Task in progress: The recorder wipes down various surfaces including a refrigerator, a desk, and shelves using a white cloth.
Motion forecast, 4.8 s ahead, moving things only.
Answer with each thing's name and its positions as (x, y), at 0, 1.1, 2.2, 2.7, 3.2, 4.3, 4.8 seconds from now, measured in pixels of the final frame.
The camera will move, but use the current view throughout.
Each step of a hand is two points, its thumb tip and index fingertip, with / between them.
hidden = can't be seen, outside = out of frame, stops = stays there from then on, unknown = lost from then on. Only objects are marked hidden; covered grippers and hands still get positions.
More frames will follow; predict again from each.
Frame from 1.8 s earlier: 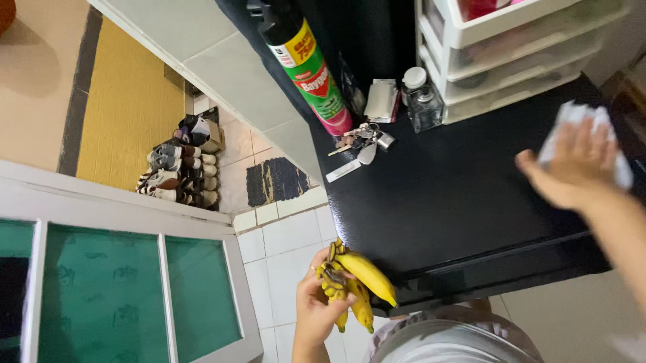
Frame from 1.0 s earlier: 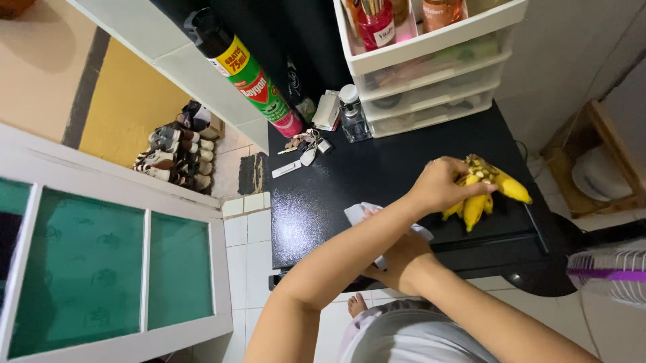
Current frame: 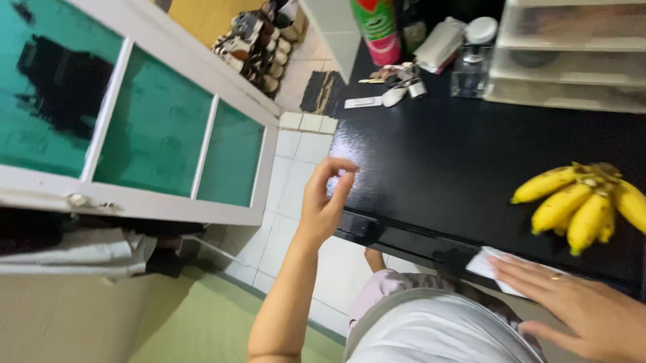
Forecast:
white cloth: (500, 270) (317, 208) (403, 236) (377, 242) (327, 213) (454, 167) (513, 216)
gold name tag: (363, 102) (363, 102) (363, 102) (363, 102) (363, 102) (363, 102) (449, 188)
left hand: (354, 178)/(355, 171) (308, 212)/(309, 196) (274, 227)/(286, 224) (298, 232)/(310, 231) (299, 235)/(312, 235) (339, 171)/(344, 160) (428, 175)/(437, 165)
right hand: (519, 326)/(495, 268) (303, 236)/(321, 205) (409, 254)/(404, 228) (356, 250)/(354, 229) (340, 224)/(327, 206) (404, 189)/(426, 143) (450, 229)/(502, 189)

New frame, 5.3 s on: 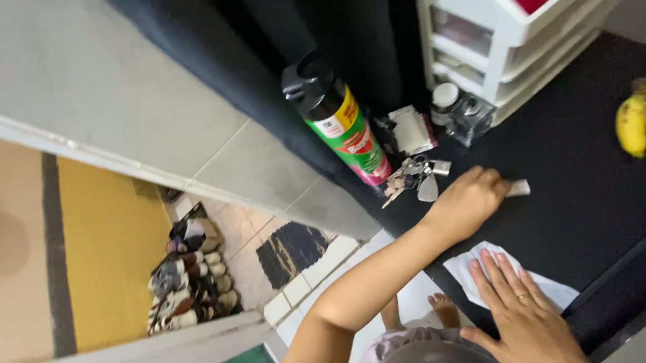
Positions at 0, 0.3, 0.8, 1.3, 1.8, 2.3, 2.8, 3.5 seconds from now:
white cloth: (502, 276) (502, 272) (510, 273) (526, 259) (541, 284) (423, 273) (410, 267) (356, 289)
gold name tag: (515, 189) (519, 155) (518, 149) (521, 143) (507, 181) stops
left hand: (491, 199)/(506, 187) (509, 173)/(506, 166) (500, 157)/(506, 149) (516, 156)/(515, 151) (516, 281)/(532, 254) (372, 296)/(374, 285) (332, 299)/(334, 292) (334, 272)/(346, 268)
right hand: (461, 331)/(477, 262) (456, 325)/(477, 256) (470, 328)/(479, 259) (484, 311)/(499, 243) (454, 330)/(477, 284) (375, 320)/(401, 246) (361, 283)/(397, 238) (355, 269)/(411, 240)

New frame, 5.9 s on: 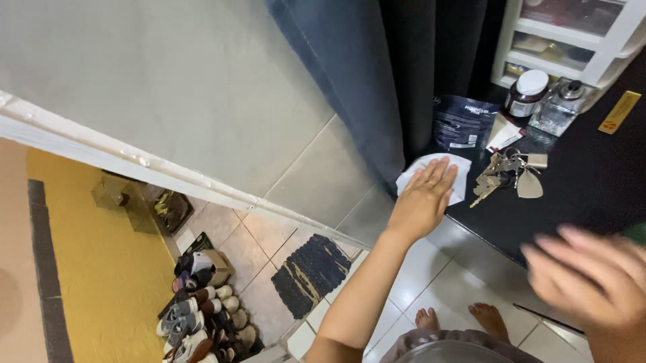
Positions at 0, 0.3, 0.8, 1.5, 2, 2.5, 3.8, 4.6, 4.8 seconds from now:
white cloth: (434, 176) (439, 183) (457, 175) (455, 169) (443, 185) (416, 188) (485, 260) (359, 289) (354, 283)
green Baygon spray can: (603, 264) (603, 264) (603, 264) (603, 264) (603, 264) (603, 264) (630, 247) (389, 154) (391, 155)
dark blue Glade pouch: (462, 124) (462, 124) (525, 68) (544, 92) (528, 86) (457, 134) (420, 187) stops
left hand: (448, 194)/(452, 168) (451, 200)/(457, 174) (470, 190)/(488, 167) (466, 183)/(482, 161) (454, 200)/(465, 178) (411, 210)/(431, 183) (470, 280)/(511, 264) (347, 284)/(358, 284) (345, 278)/(357, 278)

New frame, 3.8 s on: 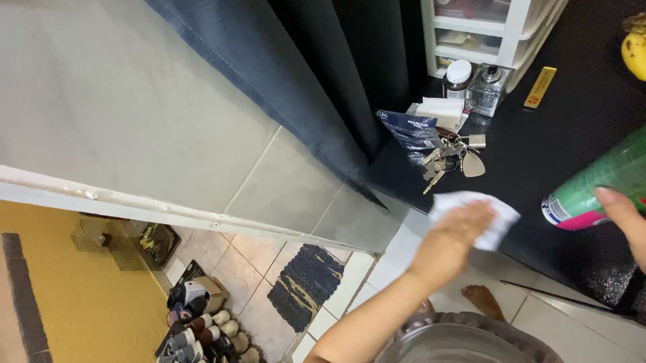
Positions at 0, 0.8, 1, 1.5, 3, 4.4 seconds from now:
white cloth: (474, 219) (356, 270) (351, 267) (425, 265) (423, 193) (416, 295)
green Baygon spray can: (601, 187) (373, 118) (372, 118) outside stops
left hand: (463, 241)/(499, 217) (344, 267)/(355, 266) (341, 263)/(353, 261) (430, 281)/(439, 261) (439, 207)/(439, 191) (427, 318)/(426, 289)
right hand: (598, 196)/(596, 204) (342, 151)/(388, 119) (348, 159)/(402, 129) outside outside (556, 339)/(547, 325)

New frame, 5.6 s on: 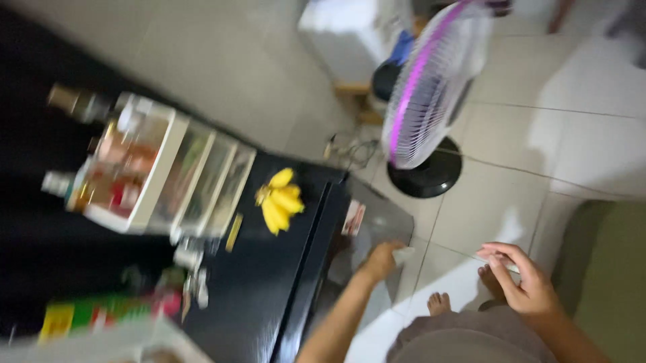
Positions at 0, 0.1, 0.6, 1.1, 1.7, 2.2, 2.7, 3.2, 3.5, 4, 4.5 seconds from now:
white cloth: (402, 255) (441, 264) outside outside outside outside outside outside stops
left hand: (402, 262)/(403, 248) (411, 254)/(426, 245) (576, 268)/(580, 249) outside outside outside outside outside outside outside outside
right hand: (491, 261)/(486, 247) (509, 277)/(508, 258) (558, 295)/(563, 287) outside outside outside outside outside outside outside outside

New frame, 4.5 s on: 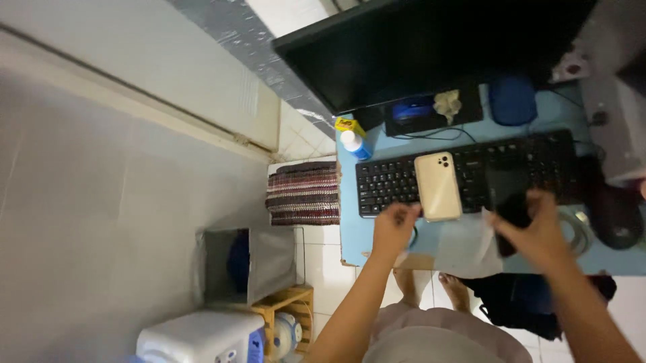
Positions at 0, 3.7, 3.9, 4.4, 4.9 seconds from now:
white cloth: (469, 245) (469, 245) (469, 245) (469, 245) (493, 167)
cream-cased phone: (438, 186) (438, 186) (505, 145) (415, 188) (405, 195)
black hair tie: (412, 236) hidden hidden (424, 242) (400, 232)
left hand: (417, 208)/(412, 216) outside outside (419, 209)/(419, 214) (395, 204)/(396, 207)
right hand: (491, 220)/(531, 196) (429, 258)/(435, 232) (488, 207)/(498, 179) (449, 237)/(444, 222) (454, 233)/(470, 183)

